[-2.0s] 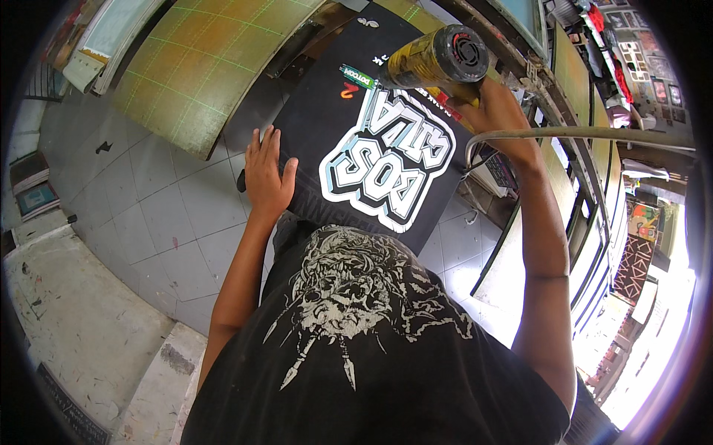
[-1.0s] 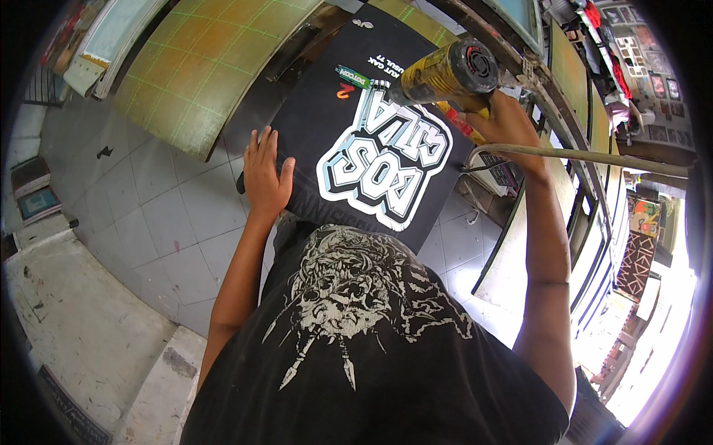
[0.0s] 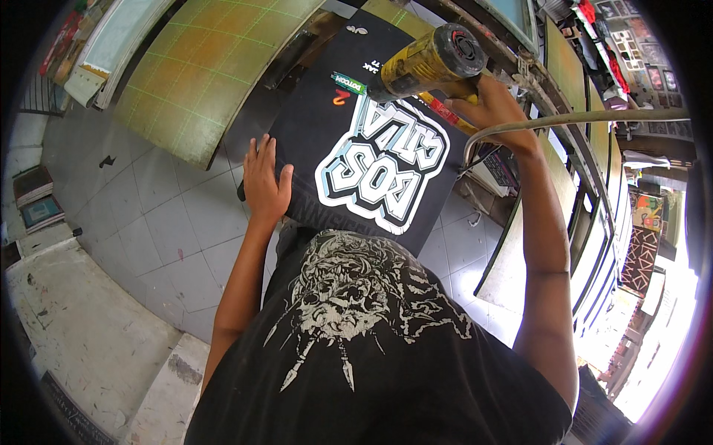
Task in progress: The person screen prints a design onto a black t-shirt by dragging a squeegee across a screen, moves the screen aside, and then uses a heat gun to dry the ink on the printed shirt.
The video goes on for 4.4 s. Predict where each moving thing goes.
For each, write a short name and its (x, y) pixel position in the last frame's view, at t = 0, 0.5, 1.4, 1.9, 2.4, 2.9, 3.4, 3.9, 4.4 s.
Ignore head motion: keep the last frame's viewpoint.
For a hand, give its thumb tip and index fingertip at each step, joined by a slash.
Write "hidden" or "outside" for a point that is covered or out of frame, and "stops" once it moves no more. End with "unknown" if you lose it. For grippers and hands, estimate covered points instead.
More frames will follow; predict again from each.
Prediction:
yellow heat gun: (432, 63) (426, 67) (448, 76) (463, 96) (446, 121) (440, 125) (439, 127) (439, 139) (402, 127)
right hand: (453, 101)/(460, 82) (446, 104)/(453, 81) (465, 115)/(472, 96) (481, 133)/(488, 116) (464, 160)/(468, 136) (457, 167)/(462, 145) (456, 168)/(461, 146) (451, 185)/(455, 160) (420, 173)/(427, 149)

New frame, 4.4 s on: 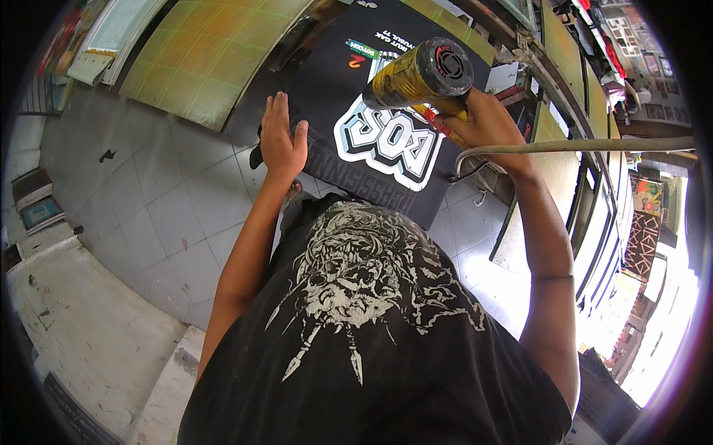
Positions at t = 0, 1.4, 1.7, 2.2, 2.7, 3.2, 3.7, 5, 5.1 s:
yellow heat gun: (421, 78) (398, 104) (414, 113) (428, 127) (443, 137) (439, 143) (455, 149) (480, 177) (481, 178)
right hand: (441, 118)/(445, 99) (438, 148)/(430, 119) (440, 155)/(437, 130) (450, 173)/(451, 146) (459, 184)/(459, 155) (459, 189)/(460, 160) (471, 193)/(472, 169) (493, 219)/(496, 196) (495, 218)/(498, 195)

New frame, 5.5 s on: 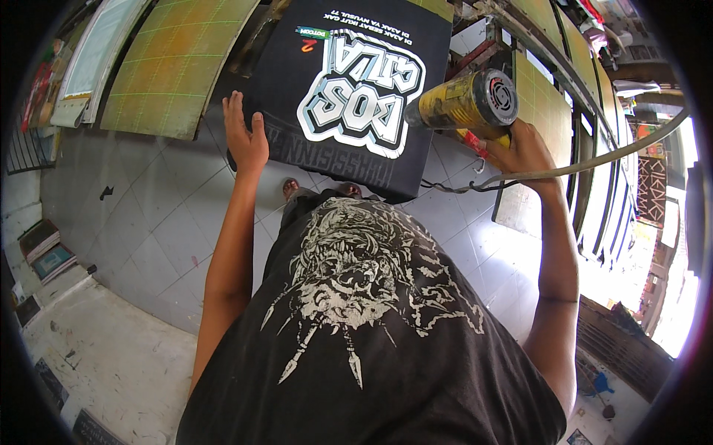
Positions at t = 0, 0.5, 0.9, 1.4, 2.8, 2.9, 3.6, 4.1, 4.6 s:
yellow heat gun: (466, 103) (467, 83) (472, 77) (476, 66) (421, 15) (418, 19) (405, 29) (375, 2) (388, 28)
right hand: (484, 145)/(488, 121) (492, 119)/(492, 97) (493, 111)/(495, 90) (496, 99)/(498, 79) (445, 44)/(451, 30) (443, 51)/(446, 36) (433, 60)/(436, 42) (403, 25)/(407, 8) (420, 54)/(421, 38)

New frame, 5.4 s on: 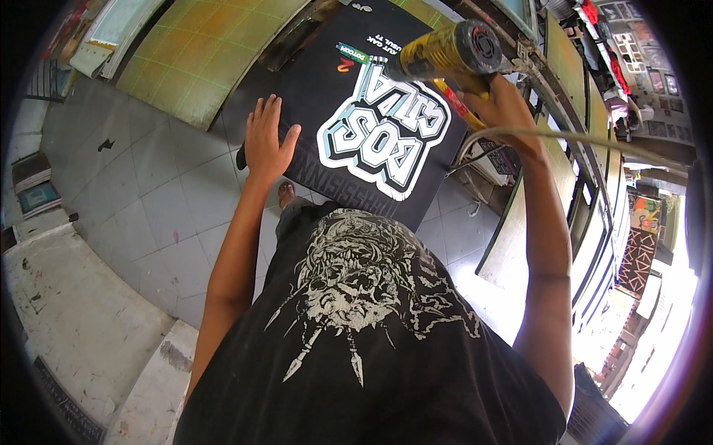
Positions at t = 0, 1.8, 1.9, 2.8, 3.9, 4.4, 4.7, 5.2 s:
yellow heat gun: (448, 56) (451, 54) (451, 56) (495, 118) (404, 99) (428, 95) (489, 113) (555, 225)
right hand: (464, 95)/(472, 76) (469, 87)/(477, 69) (471, 89)/(478, 70) (508, 148)/(516, 133) (432, 140)/(432, 110) (447, 134)/(452, 110) (491, 154)/(502, 132) (536, 236)/(534, 228)

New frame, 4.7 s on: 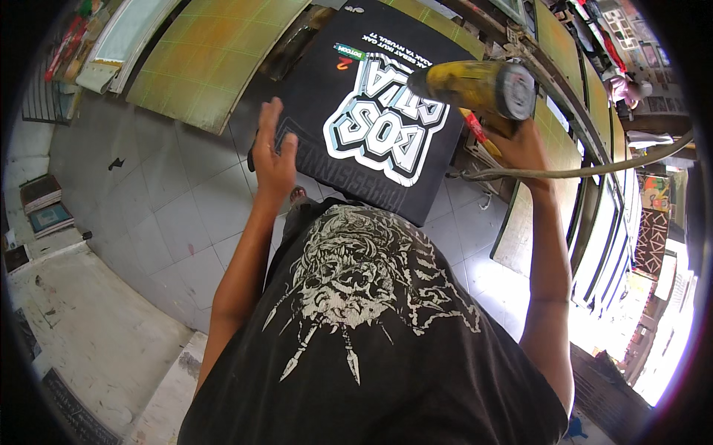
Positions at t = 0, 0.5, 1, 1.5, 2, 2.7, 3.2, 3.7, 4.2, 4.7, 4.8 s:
yellow heat gun: (479, 88) (561, 192) (538, 244) (554, 230) (557, 210) (561, 220) (562, 229) stops
left hand: (296, 133)/(283, 103) (535, 205)/(528, 194) (516, 233)/(521, 242) (538, 222)/(533, 223) (549, 210)/(545, 203) (549, 223)/(540, 216) (485, 228)/(489, 218) (482, 323)/(477, 322) (532, 333)/(528, 331) (580, 331)/(578, 327) (586, 326)/(584, 321)
right hand: (488, 128)/(496, 108) (545, 208)/(542, 201) (528, 266)/(521, 249) (540, 250)/(527, 235) (523, 274)/(515, 261) (498, 303)/(491, 292) (457, 343)/(448, 335) (472, 373)/(465, 367) (496, 374)/(491, 371) (506, 386)/(501, 384) (532, 377)/(528, 375)

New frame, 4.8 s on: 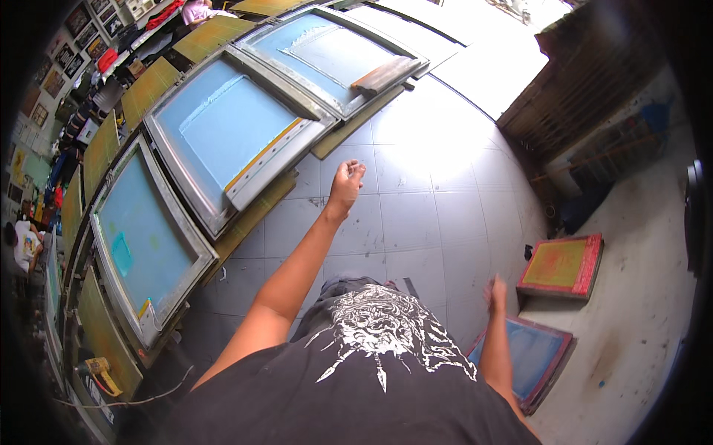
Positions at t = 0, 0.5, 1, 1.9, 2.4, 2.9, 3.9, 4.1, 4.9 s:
metal-framed printing screen with white ink and wooden squeegee: (332, 58) (332, 58) (340, 57) (355, 52) (407, 64) (452, 289) outside outside (120, 441)
left hand: (359, 165)/(356, 162) (359, 129)/(343, 133) (338, 136)/(333, 147) (348, 128)/(353, 137) (443, 154)/(436, 172) (516, 336)/(510, 333) outside outside outside
right hand: (494, 273)/(487, 280) (436, 64)/(436, 70) (395, 62)/(403, 63) (408, 52)/(410, 52) (467, 52)/(461, 51) (450, 167)/(438, 157) outside outside (132, 430)/(135, 423)

